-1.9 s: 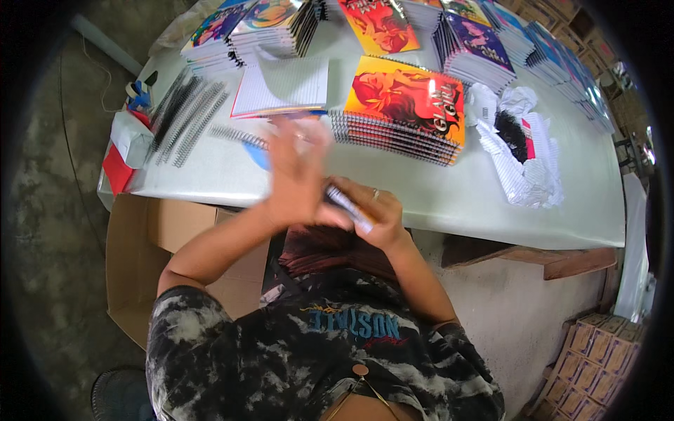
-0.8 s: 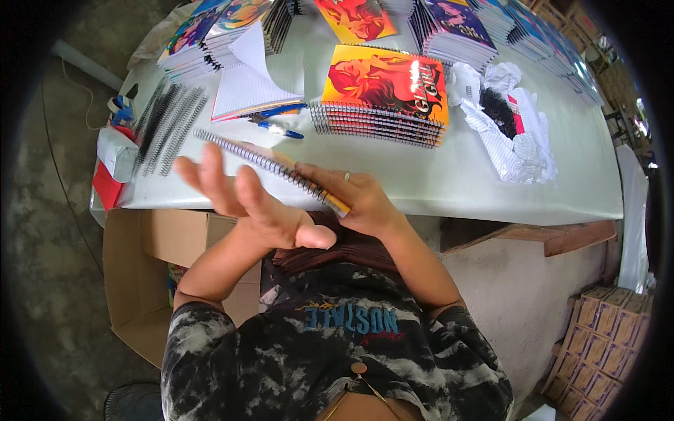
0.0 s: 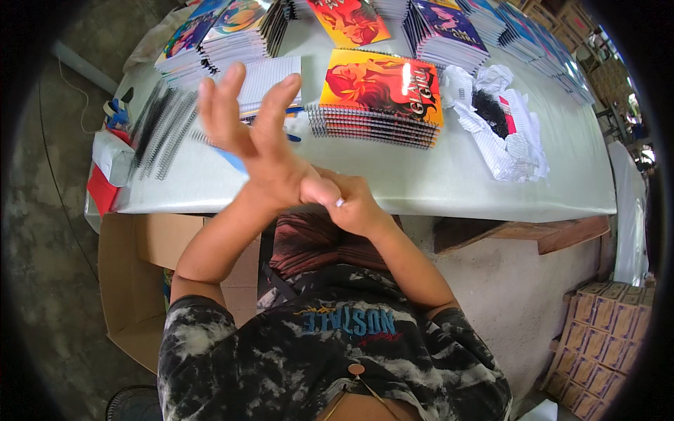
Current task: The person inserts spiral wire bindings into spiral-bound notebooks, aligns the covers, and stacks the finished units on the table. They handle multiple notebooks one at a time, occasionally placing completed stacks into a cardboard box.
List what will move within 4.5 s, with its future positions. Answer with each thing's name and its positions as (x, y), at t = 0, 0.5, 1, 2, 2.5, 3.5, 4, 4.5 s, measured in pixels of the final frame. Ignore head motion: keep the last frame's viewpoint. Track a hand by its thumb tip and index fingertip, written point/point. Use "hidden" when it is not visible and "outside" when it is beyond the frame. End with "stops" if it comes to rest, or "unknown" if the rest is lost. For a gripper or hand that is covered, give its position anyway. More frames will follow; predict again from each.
orange Glam Girl notebook: (240, 161) (312, 212) (329, 191) (380, 75) stops
orange Glam Girl notebook with lined pages: (263, 84) (263, 84) (263, 84) (263, 84) (263, 84) (263, 84) (262, 86) (172, 91)
orange Glam Girl cover sheet: (349, 18) (349, 18) (349, 18) (349, 18) (349, 10) (260, 79) (264, 83) hidden
blue ballpoint pen: (292, 137) (292, 137) (292, 137) (292, 137) (292, 137) (292, 137) (292, 137) (257, 131)
dark blue pen: (289, 111) (289, 111) (289, 111) (289, 111) (289, 111) (289, 111) (289, 111) (276, 121)
black spiral wire coil: (268, 154) (308, 163) (362, 157) (376, 43) (382, 49) stops
left hand: (364, 204)/(309, 107) (263, 189)/(269, 160) (320, 150)/(320, 144) (333, 80)/(326, 88) (335, 16)/(331, 18) (254, 98)/(258, 96) (253, 117)/(256, 95) (179, 119)/(182, 116)
right hand: (316, 194)/(307, 167) (325, 210)/(327, 145) (340, 167)/(350, 149) (439, 110)/(436, 102) (450, 121)/(461, 115) (446, 122)/(459, 116) (368, 163)/(375, 153) (276, 140)/(276, 129)

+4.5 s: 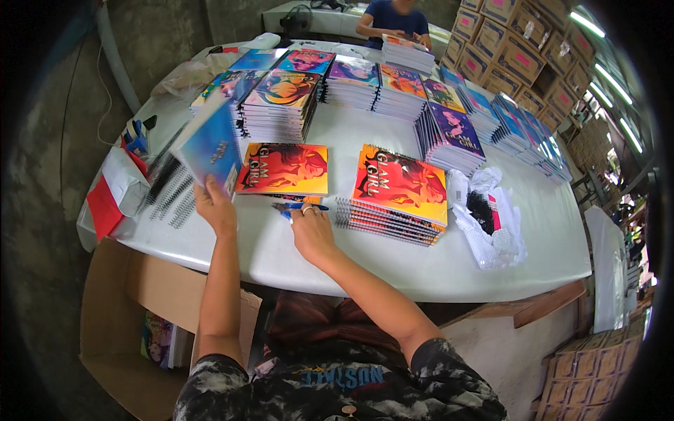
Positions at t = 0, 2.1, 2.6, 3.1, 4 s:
orange Glam Girl notebook with lined pages: (209, 145) (361, 248) (367, 236) stops
blue ballpoint pen: (289, 214) (291, 174) stops
dark blue pen: (301, 206) (291, 161) stops
black spiral wire coil: hidden (196, 179) (204, 176) (288, 198) (286, 190)
left hand: (211, 177)/(213, 174) (190, 198)/(181, 193) (197, 174)/(203, 167) (297, 195)/(298, 207) (316, 199)/(315, 185)
right hand: (297, 223)/(297, 213) (393, 252)/(395, 238) (397, 248)/(400, 231) stops

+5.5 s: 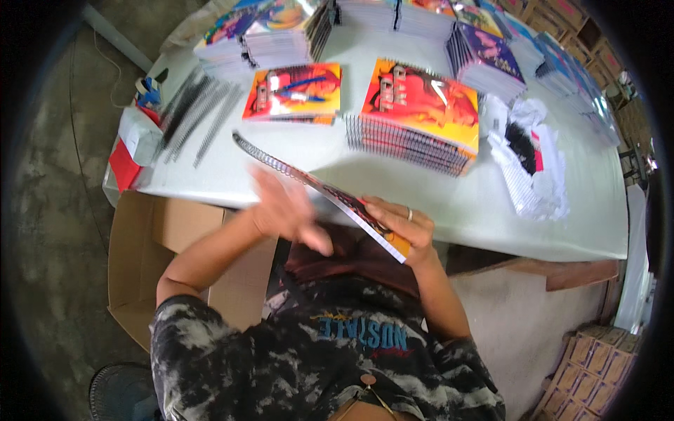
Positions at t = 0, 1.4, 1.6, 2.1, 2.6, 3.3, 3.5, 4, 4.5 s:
orange Glam Girl notebook with lined pages: (348, 208) (321, 183) (327, 205) (333, 172) (387, 216) (460, 52) (424, 97) stops
black spiral wire coil: (279, 165) (290, 153) (302, 156) (333, 163) (428, 183) (448, 109) (414, 126) stops
left hand: (315, 238)/(273, 173) (361, 263)/(359, 204) (365, 238)/(335, 163) (375, 279)/(366, 219) (378, 169)/(384, 159) (379, 76)/(361, 61) (369, 92)/(356, 86) (301, 115)/(303, 90) (275, 94)/(279, 80)
right hand: (370, 229)/(369, 209) (357, 218)/(357, 193) (344, 228)/(342, 199) (352, 228)/(363, 180) (405, 185)/(409, 184) (510, 129)/(533, 126) (471, 136)/(488, 130) (472, 160)/(501, 151) (478, 170)/(502, 164)

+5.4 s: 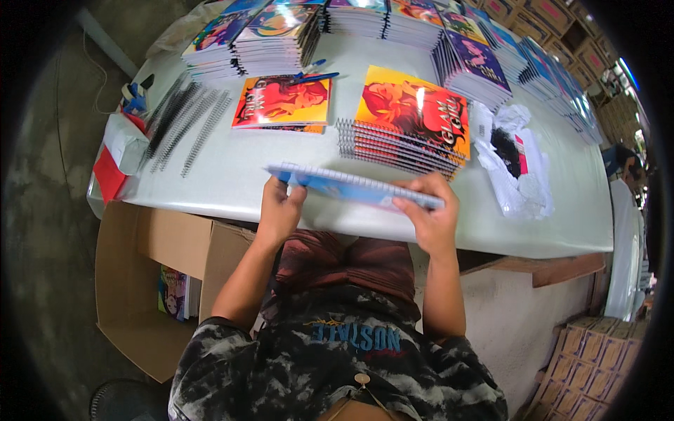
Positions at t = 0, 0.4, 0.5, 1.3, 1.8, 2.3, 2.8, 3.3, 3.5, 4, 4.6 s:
orange Glam Girl notebook: (353, 187) (352, 183) (356, 178) (406, 184) (375, 175) (372, 179) (372, 179) (367, 189) (358, 196) (351, 222) (360, 222)
black spiral wire coil: hidden hidden hidden (176, 111) (286, 129) (256, 150) (293, 132) (297, 146) (265, 132) (249, 155) (270, 163)
left hand: (300, 188)/(304, 173) (285, 182)/(290, 167) (233, 157)/(232, 146) (135, 115)/(143, 101) (282, 126)/(282, 145) (296, 118)/(287, 137) (298, 141)/(306, 120) (297, 154)/(311, 108) (323, 210)/(321, 149) (300, 204)/(255, 135) (330, 268)/(323, 209)
right hand: (393, 203)/(407, 194) (386, 196)/(387, 172) (390, 193)/(386, 169) (386, 197)/(381, 172) (406, 186)/(405, 164) (404, 193)/(399, 171) (399, 197)/(396, 175) (391, 207)/(388, 184) (388, 211)/(384, 188) (370, 234)/(367, 213) (368, 236)/(366, 215)

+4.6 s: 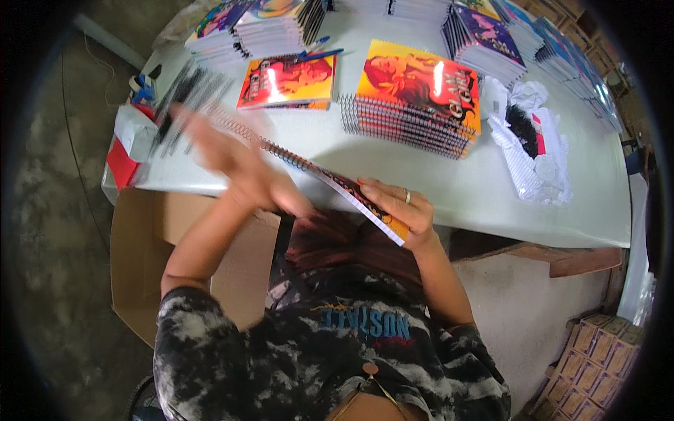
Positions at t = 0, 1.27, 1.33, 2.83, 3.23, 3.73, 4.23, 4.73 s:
orange Glam Girl notebook: (353, 200) (338, 204) (334, 190) (373, 202) (374, 200) (427, 66) (420, 86) (421, 85)
black spiral wire coil: (269, 145) (322, 192) (280, 150) (409, 165) (415, 182) (430, 25) (426, 54) (424, 54)
left hand: (333, 249)/(319, 188) (360, 249)/(329, 151) (362, 242)/(328, 147) (364, 154)/(370, 141) (365, 156)/(366, 147) (368, 41)/(353, 34) (358, 78)/(352, 90) (288, 113)/(290, 98)
right hand: (369, 216)/(365, 194) (357, 209)/(349, 183) (360, 207)/(353, 178) (386, 172)/(396, 159) (377, 179)/(396, 165) (512, 123)/(513, 107) (473, 116)/(476, 113) (480, 130)/(498, 124)

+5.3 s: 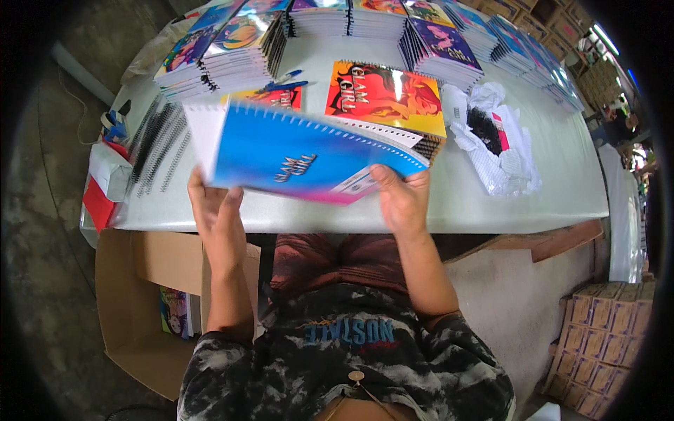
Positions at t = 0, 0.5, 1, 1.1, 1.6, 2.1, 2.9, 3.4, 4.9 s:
orange Glam Girl notebook: (311, 156) (343, 175) (346, 170) (345, 171) (350, 165) (351, 165) (352, 171) (353, 170) (327, 211)
black spiral wire coil: hidden hidden (186, 136) (180, 146) (268, 140) (270, 133) (277, 130) (272, 131) (249, 171)
left hand: (238, 184)/(218, 155) (297, 186)/(292, 162) (196, 168)/(189, 158) (172, 174)/(163, 170) (256, 137)/(262, 149) (269, 128)/(269, 149) (280, 137)/(284, 118) (281, 139)/(278, 130) (294, 198)/(228, 132)
right hand: (373, 171)/(376, 150) (367, 188)/(377, 174) (384, 183)/(378, 163) (384, 181)/(379, 162) (387, 177)/(385, 157) (386, 176)/(383, 156) (385, 184)/(382, 165) (386, 182)/(381, 162) (354, 220)/(348, 199)

